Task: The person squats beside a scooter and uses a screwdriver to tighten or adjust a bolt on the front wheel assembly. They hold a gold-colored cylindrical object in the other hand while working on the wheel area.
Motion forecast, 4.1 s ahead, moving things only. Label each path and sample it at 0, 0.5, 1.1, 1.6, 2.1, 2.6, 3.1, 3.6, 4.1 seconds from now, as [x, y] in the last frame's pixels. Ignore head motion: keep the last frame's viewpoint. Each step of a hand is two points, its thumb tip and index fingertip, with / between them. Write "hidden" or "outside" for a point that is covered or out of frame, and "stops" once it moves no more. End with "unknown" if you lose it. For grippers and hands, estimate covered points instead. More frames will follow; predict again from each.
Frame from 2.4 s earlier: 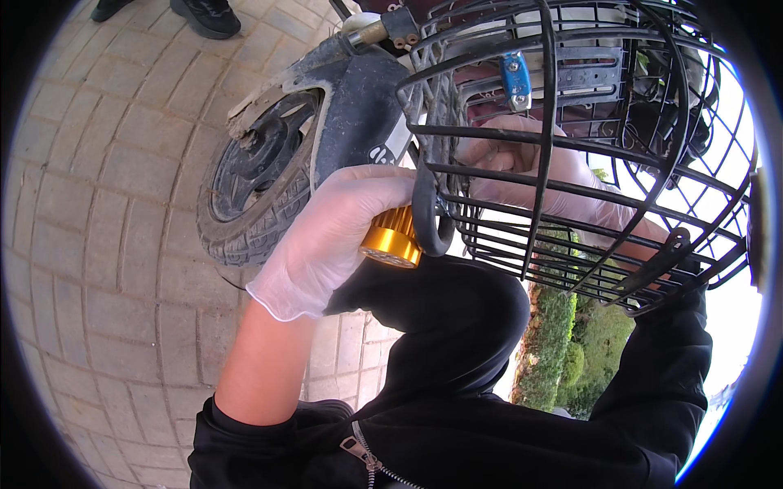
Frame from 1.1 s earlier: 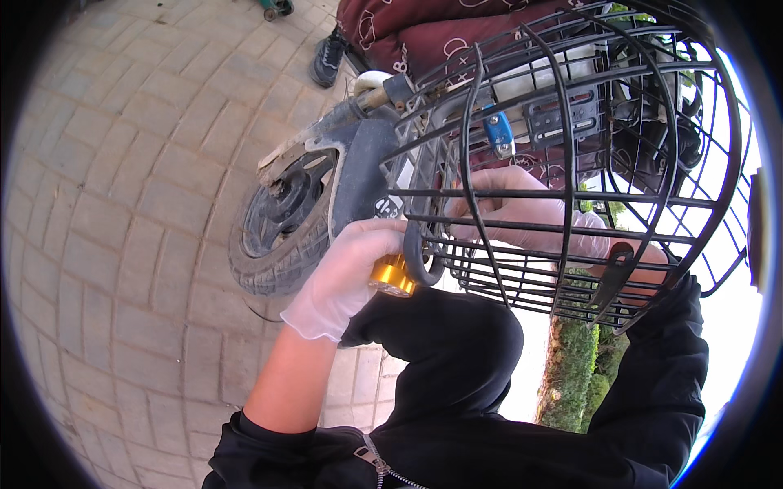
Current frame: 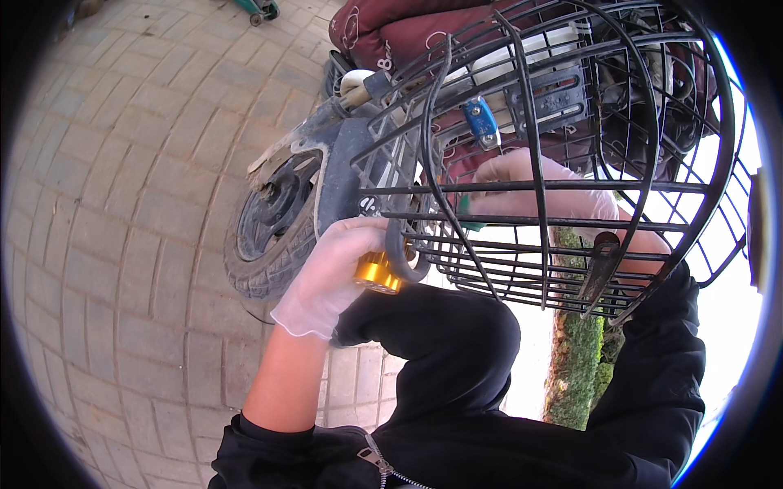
green-handled screwdriver: [462, 210] [483, 218] [525, 196] [519, 198] [514, 196] [517, 196] [532, 217] [550, 220] [549, 221]
gold cylindrical headlight: [380, 270] [380, 270] [379, 270] [379, 269] [379, 270] [379, 270] [389, 268] [398, 272] [403, 267]
left hand: [384, 240]/[411, 235] [383, 239]/[408, 242] [385, 237]/[411, 238] [384, 239]/[410, 236] [385, 237]/[411, 237] [396, 243]/[419, 238] [391, 242]/[416, 236] [398, 259]/[433, 240] [397, 270]/[434, 245]
right hand: [478, 213]/[479, 191] [503, 224]/[479, 199] [529, 205]/[522, 173] [523, 221]/[508, 173] [522, 224]/[504, 148] [551, 178]/[517, 171] [554, 214]/[538, 182] [586, 216]/[569, 196] [583, 215]/[567, 199]

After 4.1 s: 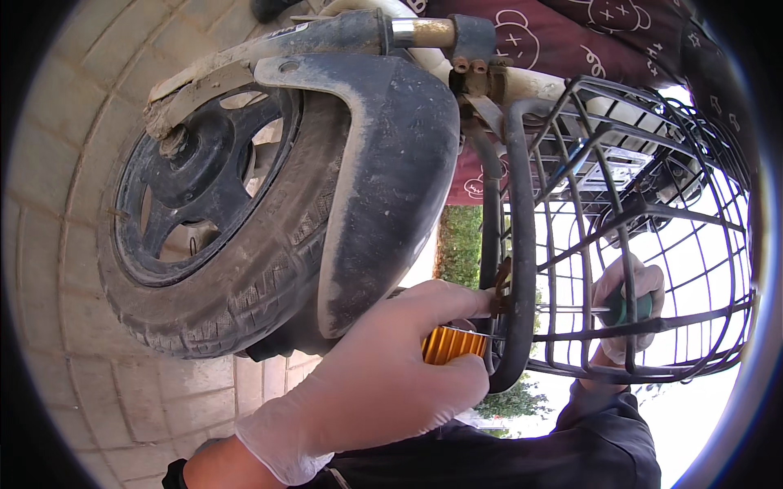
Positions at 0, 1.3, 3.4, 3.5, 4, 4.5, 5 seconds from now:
green-handled screwdriver: [603, 309] [583, 279] [593, 259] [586, 262] [585, 258] [591, 292] [605, 277]
gold cylindrical headlight: [454, 351] [405, 345] [409, 341] [407, 340] [404, 337] [400, 338] [406, 342]
left hand: [468, 369]/[489, 316] [421, 312]/[442, 289] [449, 271]/[449, 284] [445, 268]/[446, 282] [443, 261]/[444, 272] [443, 257]/[442, 271] [451, 269]/[448, 279]
right hand: [649, 330]/[622, 293] [583, 317]/[560, 274] [585, 283]/[595, 234] [582, 282]/[594, 234] [589, 267]/[589, 222] [579, 318]/[587, 271] [596, 305]/[601, 260]

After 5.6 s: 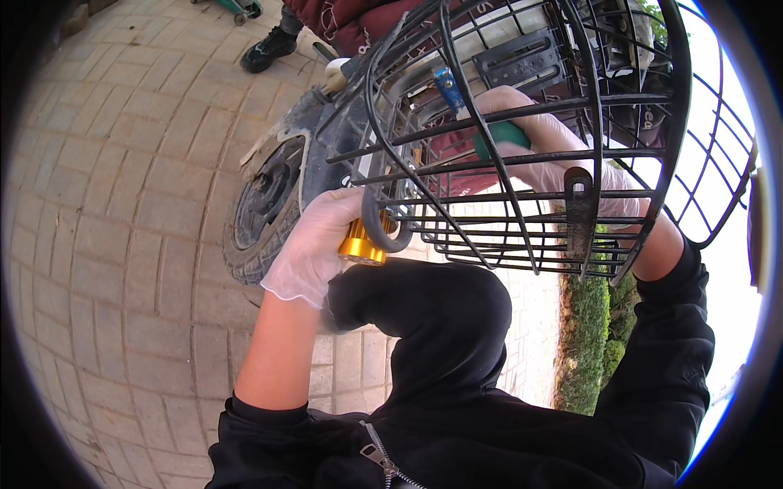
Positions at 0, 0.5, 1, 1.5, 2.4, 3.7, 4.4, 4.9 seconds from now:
green-handled screwdriver: [481, 148] [481, 151] [498, 153] [492, 160] [496, 175] [499, 186] [486, 181] [463, 189]
left hand: [374, 187]/[385, 200] [375, 190]/[386, 201] [377, 193]/[387, 203] [379, 191]/[391, 203] [374, 199]/[389, 207] [340, 200]/[355, 195] [362, 201]/[382, 199] [387, 218]/[398, 217]
right hand: [488, 154]/[465, 113] [491, 156]/[472, 120] [504, 158]/[485, 127] [493, 165]/[484, 133] [503, 202]/[482, 151] [506, 230]/[470, 179] [489, 211]/[457, 190] [454, 197]/[456, 196]

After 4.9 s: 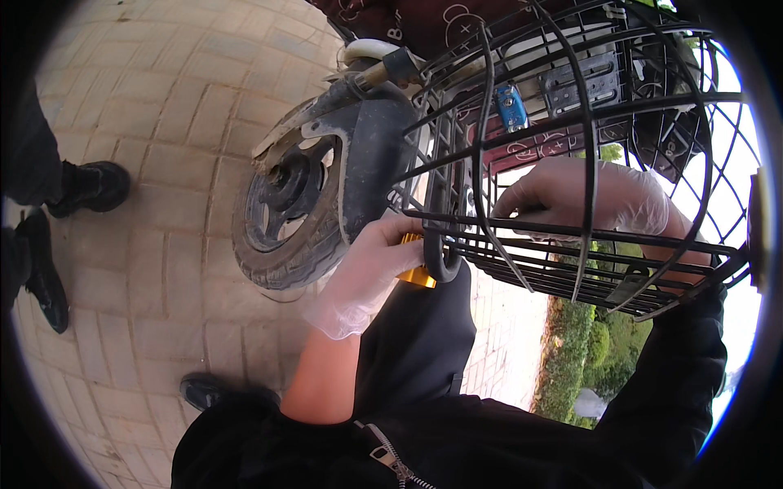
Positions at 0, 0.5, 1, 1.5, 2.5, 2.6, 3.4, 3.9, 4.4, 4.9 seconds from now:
green-handled screwdriver: [514, 218] [503, 246] hidden hidden hidden hidden hidden hidden hidden [523, 223]
gold cylindrical headlight: [418, 263] [424, 264] [436, 263] [448, 258] [412, 265] [411, 262] [409, 257] [406, 258] [407, 258] [406, 252]
left hand: [435, 240]/[442, 236] [446, 254]/[449, 245] [456, 250]/[458, 239] [452, 252]/[467, 227] [417, 236]/[437, 222] [412, 233]/[434, 220] [414, 214]/[434, 215] [416, 212]/[436, 215] [419, 205]/[436, 214] [431, 208]/[434, 206]
right hand: [508, 228]/[502, 219] [496, 246]/[510, 254] [494, 239]/[500, 227] [508, 237]/[516, 218] [473, 221]/[463, 203] [475, 222]/[464, 204] [461, 211]/[443, 189] [471, 218]/[466, 201] [464, 211]/[455, 195] [464, 212]/[462, 194]

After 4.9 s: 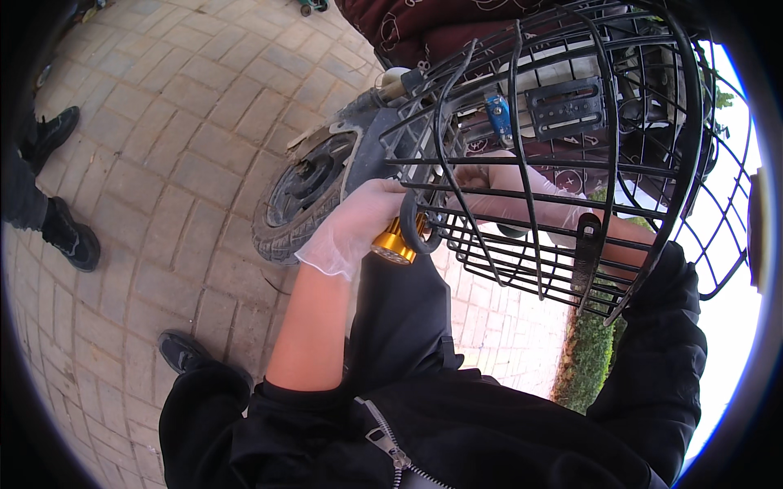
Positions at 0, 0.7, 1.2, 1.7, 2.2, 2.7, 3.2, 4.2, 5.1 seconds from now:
left hand: [423, 200]/[428, 202] [427, 196]/[431, 198] [425, 199]/[429, 200] [421, 197]/[424, 200] [407, 203]/[423, 206] [406, 195]/[423, 205] [399, 195]/[417, 202] [422, 194]/[429, 196] [397, 204]/[414, 199]

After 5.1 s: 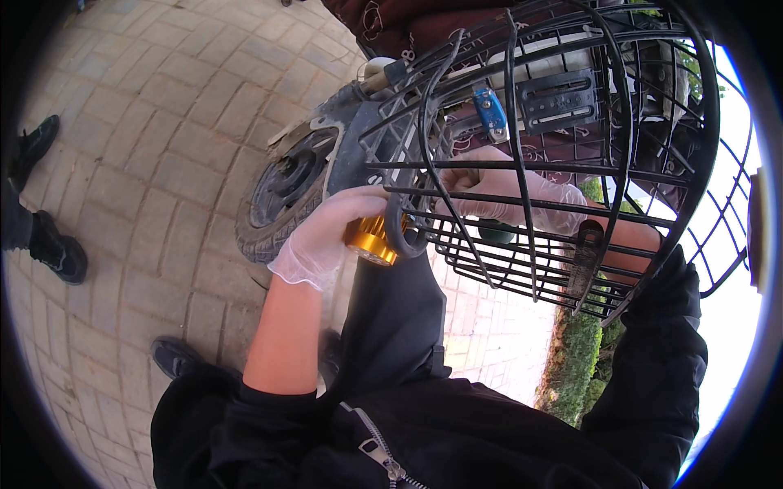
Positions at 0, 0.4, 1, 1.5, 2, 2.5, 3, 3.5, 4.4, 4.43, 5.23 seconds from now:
green-handled screwdriver: [493, 230] [493, 237] [496, 226] [493, 224] [504, 232] [520, 213] [510, 185] [516, 223] [516, 192] [515, 192] [512, 184]
gold cylindrical headlight: [373, 240] [377, 244] [381, 243] [388, 247] [386, 246] [386, 247] [385, 247] stops
left hand: [382, 204]/[400, 197] [392, 216]/[412, 210] [396, 204]/[416, 207] [411, 200]/[417, 210] [414, 203]/[415, 209] [412, 203]/[415, 208] [410, 200]/[416, 206] stops
right hand: [437, 213]/[443, 203] [443, 209]/[447, 207] [443, 206]/[451, 202] [440, 201]/[447, 200] [449, 198]/[452, 199] [490, 171]/[481, 198] [502, 219]/[491, 178] [523, 214]/[495, 204] [506, 214]/[504, 196] [506, 213]/[503, 195] [510, 214]/[500, 186]

